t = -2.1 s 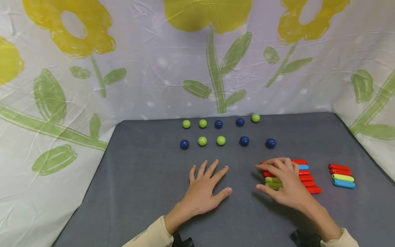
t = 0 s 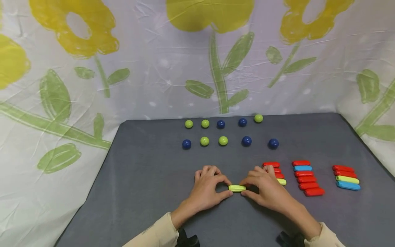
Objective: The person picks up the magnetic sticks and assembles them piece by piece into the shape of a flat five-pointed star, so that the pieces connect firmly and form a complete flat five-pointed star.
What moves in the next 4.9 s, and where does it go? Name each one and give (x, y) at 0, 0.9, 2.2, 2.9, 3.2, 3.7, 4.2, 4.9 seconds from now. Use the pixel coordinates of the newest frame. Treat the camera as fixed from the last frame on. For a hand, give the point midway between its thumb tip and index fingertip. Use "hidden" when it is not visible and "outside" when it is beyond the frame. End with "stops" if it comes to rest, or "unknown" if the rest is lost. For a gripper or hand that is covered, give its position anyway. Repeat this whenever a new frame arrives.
yellow-green magnetic stick: (237, 188) (216, 181) (209, 174) stops
green magnetic ball: (223, 141) (223, 141) (223, 141) (223, 141) (222, 142) (219, 155) (221, 169) (220, 171)
left hand: (227, 188) (208, 183) (202, 175) stops
right hand: (234, 190) (215, 182) (225, 151) (217, 139) (215, 142) (214, 155) (215, 169) (214, 172)

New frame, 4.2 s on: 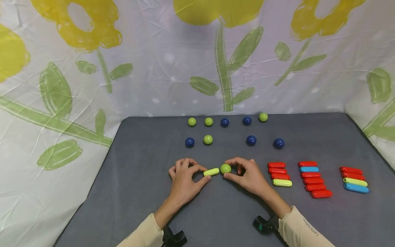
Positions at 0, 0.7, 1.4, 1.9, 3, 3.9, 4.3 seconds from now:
green magnetic ball: (225, 169) (224, 171) (224, 171) (224, 171) (222, 176) (214, 179) (213, 178)
red magnetic stick: (276, 165) (276, 165) (275, 165) (275, 165) (236, 175) (228, 180) (227, 181)
right hand: (219, 169) (218, 172) (240, 159) (267, 163) (228, 175) (219, 180) (218, 180)

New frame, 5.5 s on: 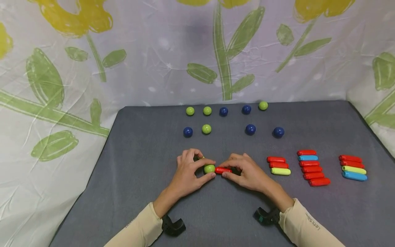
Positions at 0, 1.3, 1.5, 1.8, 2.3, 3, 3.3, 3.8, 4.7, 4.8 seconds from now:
yellow-green magnetic stick: hidden (200, 160) (199, 160) (197, 159) (194, 158) hidden hidden hidden (192, 157) (194, 156)
green magnetic ball: (209, 169) (208, 171) (206, 170) (203, 167) (199, 166) (199, 168) (199, 169) (198, 167) stops
red magnetic stick: (223, 171) (221, 172) (220, 172) (216, 168) (212, 167) stops
dark blue magnetic ball: (251, 129) (251, 129) (251, 129) (251, 129) (251, 129) (243, 133) (231, 145) (227, 161) (226, 168) (225, 168)
right hand: (215, 171) (215, 171) (215, 172) (217, 168) (232, 146) (234, 131) (224, 144) (219, 162) (218, 169) (218, 169)

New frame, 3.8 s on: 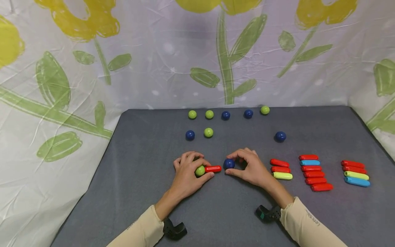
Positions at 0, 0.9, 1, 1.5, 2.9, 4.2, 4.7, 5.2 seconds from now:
yellow-green magnetic stick: hidden (195, 159) (196, 159) (196, 158) (196, 157) (198, 160) (199, 165) (219, 192)
green magnetic ball: (200, 170) (201, 169) (200, 168) (200, 167) (201, 167) (202, 170) (206, 175) (233, 189)
red magnetic stick: (213, 169) (214, 169) (213, 169) (212, 168) (214, 168) (216, 170) (218, 169) (231, 176)
dark blue magnetic ball: (229, 164) (228, 171) (227, 171) (226, 172) (228, 171) (230, 172) (230, 163) (231, 162)
red magnetic stick: (280, 163) (280, 163) (280, 163) hidden (277, 161) (238, 163) (233, 152) (220, 155)
left hand: (208, 169) (208, 167) (208, 168) (208, 167) (207, 167) (209, 167) (211, 173) (222, 192)
right hand: (221, 165) (220, 172) (219, 172) (238, 156) (267, 159) (231, 160) (225, 161) (223, 160)

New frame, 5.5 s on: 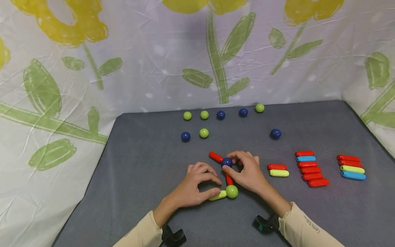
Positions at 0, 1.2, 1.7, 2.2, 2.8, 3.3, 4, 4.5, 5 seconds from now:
yellow-green magnetic stick: (218, 196) (226, 216) (226, 214) (228, 203) (227, 198) (228, 198) (227, 199) (219, 203) (224, 214)
green magnetic ball: (232, 191) (240, 207) (240, 206) (242, 196) (240, 192) (242, 192) (242, 194) (234, 204) (241, 213)
red magnetic stick: (229, 178) (234, 195) (235, 193) (237, 185) (236, 181) (239, 182) (238, 183) (235, 189) (239, 198)
dark blue magnetic ball: (227, 163) (228, 177) (230, 175) (232, 167) (231, 163) (234, 163) (234, 164) (237, 170) (238, 177)
red magnetic stick: (216, 157) (215, 173) (217, 170) (219, 164) (218, 159) (220, 159) (220, 161) (225, 165) (225, 172)
dark blue magnetic ball: (185, 137) (185, 137) (185, 137) (185, 137) (186, 137) (203, 155) (208, 157) (214, 158) (214, 168)
left hand: (216, 187) (239, 152) (217, 142) (185, 133) (183, 137) (198, 155) (204, 157) (208, 156) (219, 152)
right hand: (220, 162) (219, 176) (220, 174) (221, 165) (217, 163) (220, 162) (219, 164) (217, 165) (219, 174)

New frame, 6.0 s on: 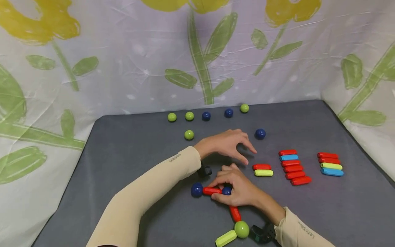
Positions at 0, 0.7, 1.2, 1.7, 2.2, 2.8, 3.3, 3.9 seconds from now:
yellow-green magnetic stick: (226, 238) (226, 238) (227, 238) (227, 238) (226, 239) (217, 226) (211, 212) (210, 210)
green magnetic ball: (241, 229) (242, 229) (242, 229) (242, 229) (242, 229) (234, 223) (229, 214) (227, 213)
red magnetic stick: (235, 213) (236, 214) (235, 213) (235, 214) (235, 213) (231, 205) (229, 198) (229, 196)
dark blue magnetic ball: (227, 191) (227, 191) (227, 191) (227, 190) (227, 191) (228, 184) (231, 178) (232, 177)
red magnetic stick: (212, 191) (212, 191) (213, 191) (212, 191) (212, 191) (215, 181) (219, 172) (220, 171)
dark blue magnetic ball: (197, 190) (197, 190) (197, 191) (197, 190) (197, 190) (201, 176) (207, 165) (209, 163)
red magnetic stick: (262, 167) (263, 167) (261, 163) (254, 160) (229, 160) (202, 162) (194, 165) (196, 167)
left hand: (247, 158) (252, 165) (250, 161) (243, 159) (219, 160) (194, 164) (187, 168) (188, 169)
right hand: (206, 192) (205, 193) (205, 193) (206, 192) (205, 192) (207, 182) (211, 173) (212, 172)

